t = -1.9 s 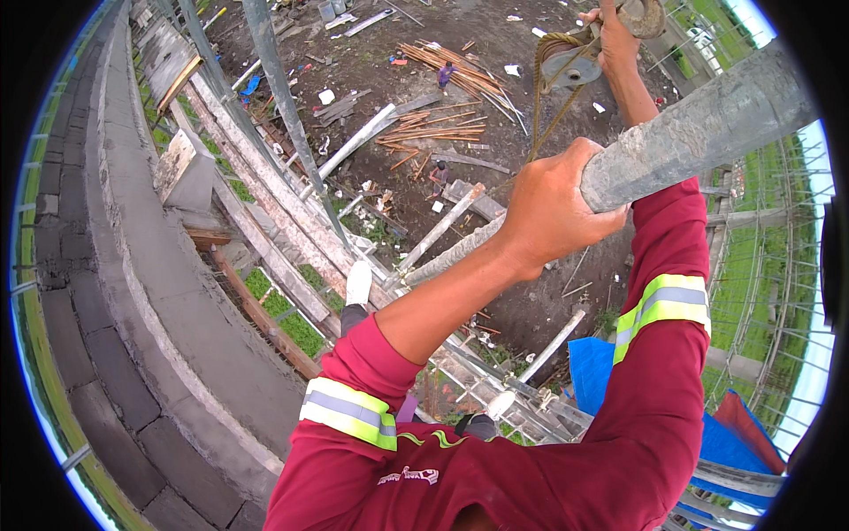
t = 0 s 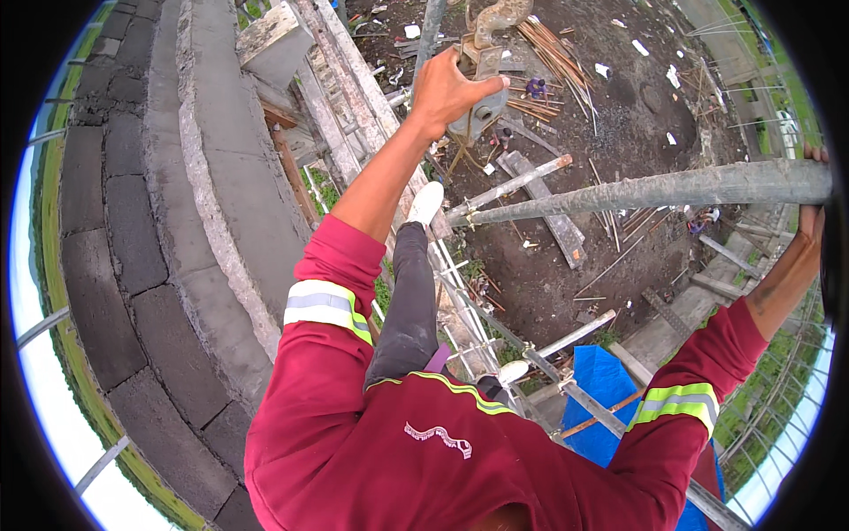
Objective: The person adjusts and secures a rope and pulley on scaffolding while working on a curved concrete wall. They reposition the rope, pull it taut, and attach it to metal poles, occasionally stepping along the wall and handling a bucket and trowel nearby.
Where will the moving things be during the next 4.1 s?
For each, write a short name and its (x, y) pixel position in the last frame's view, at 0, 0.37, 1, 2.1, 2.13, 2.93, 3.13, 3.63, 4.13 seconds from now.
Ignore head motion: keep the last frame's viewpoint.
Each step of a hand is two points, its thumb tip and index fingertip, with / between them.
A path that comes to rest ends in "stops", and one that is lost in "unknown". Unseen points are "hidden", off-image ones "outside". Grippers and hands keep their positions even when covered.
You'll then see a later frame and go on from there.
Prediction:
rusty pulley block with hook: (486, 76) (483, 32) (572, 31) outside outside outside outside outside outside
twisted tan rope: (463, 146) (470, 119) hidden hidden hidden outside outside outside outside
left hand: (506, 85)/(477, 64) (506, 42)/(491, 22) (561, 58)/(542, 35) outside outside outside outside unknown

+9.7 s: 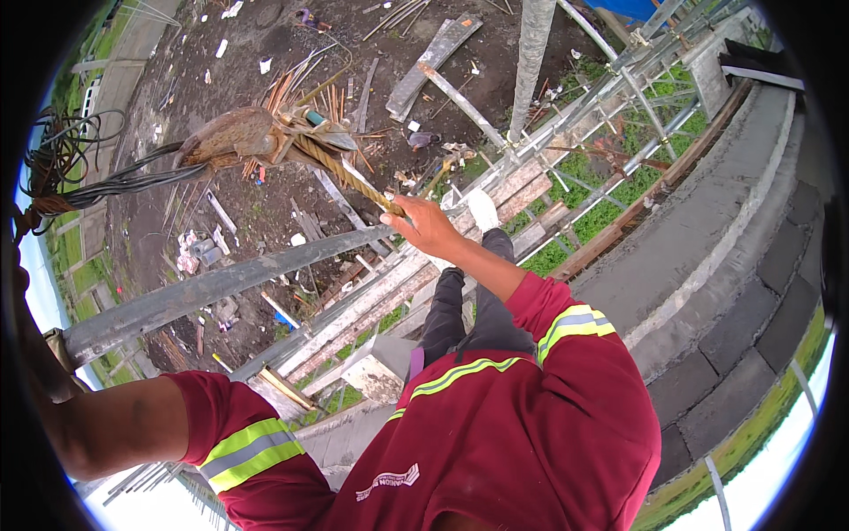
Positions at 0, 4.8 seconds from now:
right hand: (388, 218)/(396, 210) (359, 184)/(364, 177)

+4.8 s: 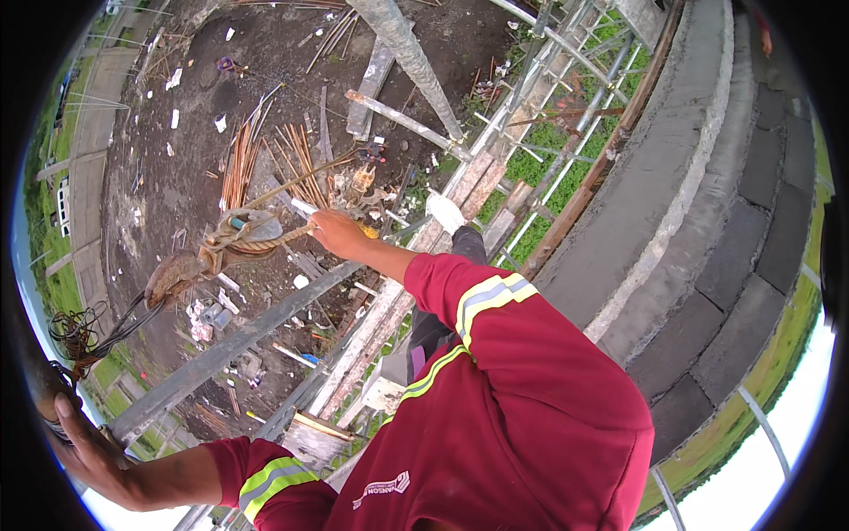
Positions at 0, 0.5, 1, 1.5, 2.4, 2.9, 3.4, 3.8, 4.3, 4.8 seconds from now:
twisted tan rope: (276, 240) (289, 212) stops
right hand: (307, 237)/(310, 229) (379, 238)/(379, 201) (568, 234)/(572, 233) (557, 229)/(554, 227) (396, 154)/(391, 133) (492, 195)/(487, 192) (566, 215)/(561, 212) (536, 198)/(533, 198) (540, 219)/(538, 219) (545, 193)/(539, 192)

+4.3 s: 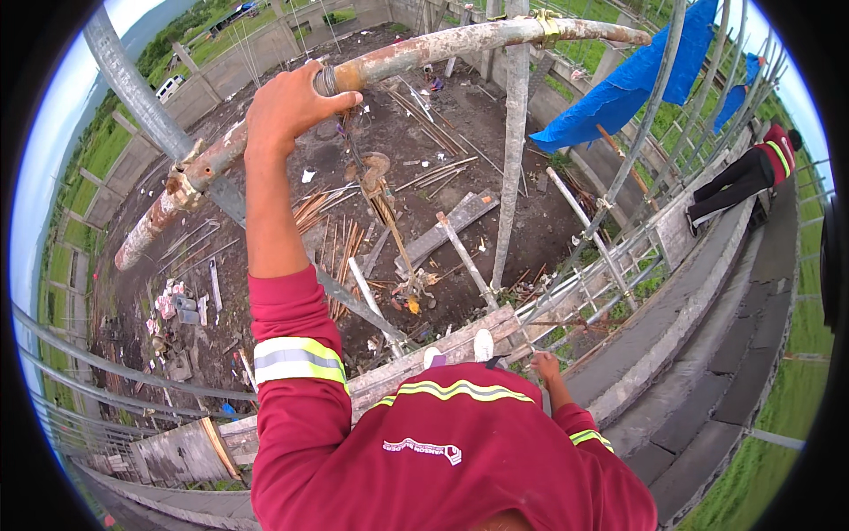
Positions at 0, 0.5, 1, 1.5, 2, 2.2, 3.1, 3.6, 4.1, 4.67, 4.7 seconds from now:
gray mortar bucket: hidden hidden hidden hidden hidden hidden (718, 294) (708, 313) (507, 322) (429, 339) (428, 341)
left hand: (357, 101)/(313, 70) (354, 100)/(309, 71) (339, 91)/(299, 60) (324, 86)/(285, 55) (314, 83)/(276, 56) (316, 57)/(283, 45) (740, 273)/(741, 249) (725, 292)/(720, 291) (532, 326)/(531, 327) (425, 347)/(430, 348) (422, 349)/(428, 350)
right hand: (535, 351)/(533, 354) (548, 320)/(544, 322) (557, 306)/(552, 308) (601, 408)/(597, 407) (598, 409)/(603, 416) (605, 389)/(622, 401) (594, 379)/(616, 391) (601, 383)/(624, 393) (616, 374)/(637, 381) (398, 247)/(401, 233) (397, 250)/(401, 242)

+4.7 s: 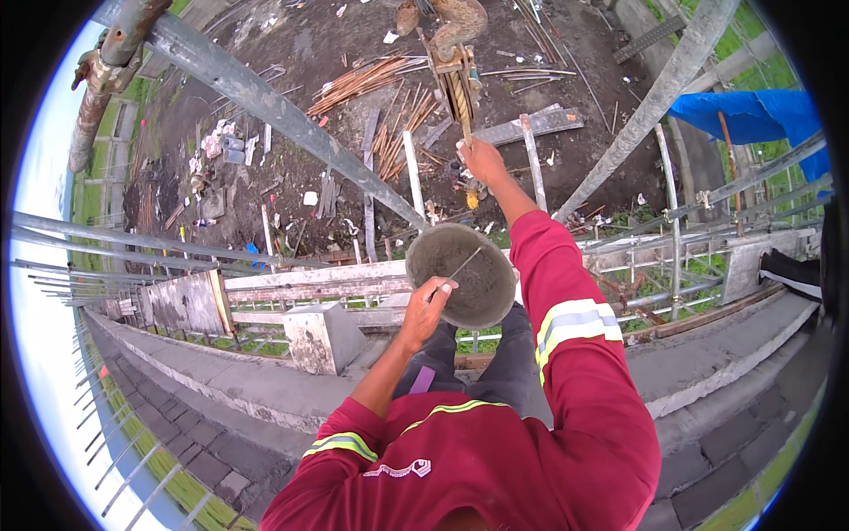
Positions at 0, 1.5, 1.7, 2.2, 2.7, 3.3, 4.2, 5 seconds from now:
twisted tan rope: (464, 119) (503, 133) (491, 125) (490, 118) (490, 143) (474, 126) stops
gray mortar bucket: (460, 275) (473, 245) (472, 242) (475, 234) (487, 209) (487, 209) (487, 209) hidden
left hand: (448, 288)/(455, 289) (465, 248)/(465, 250) (476, 245)/(476, 248) (461, 250)/(461, 245) (316, 96)/(287, 93) (308, 93)/(289, 91) (375, 143)/(360, 149) unknown
right hand: (460, 146)/(469, 137) (513, 158)/(524, 196) (503, 146)/(511, 185) (499, 135)/(507, 179) (466, 163)/(467, 180) (529, 351)/(523, 357) (549, 407)/(562, 432) (537, 399)/(554, 423)

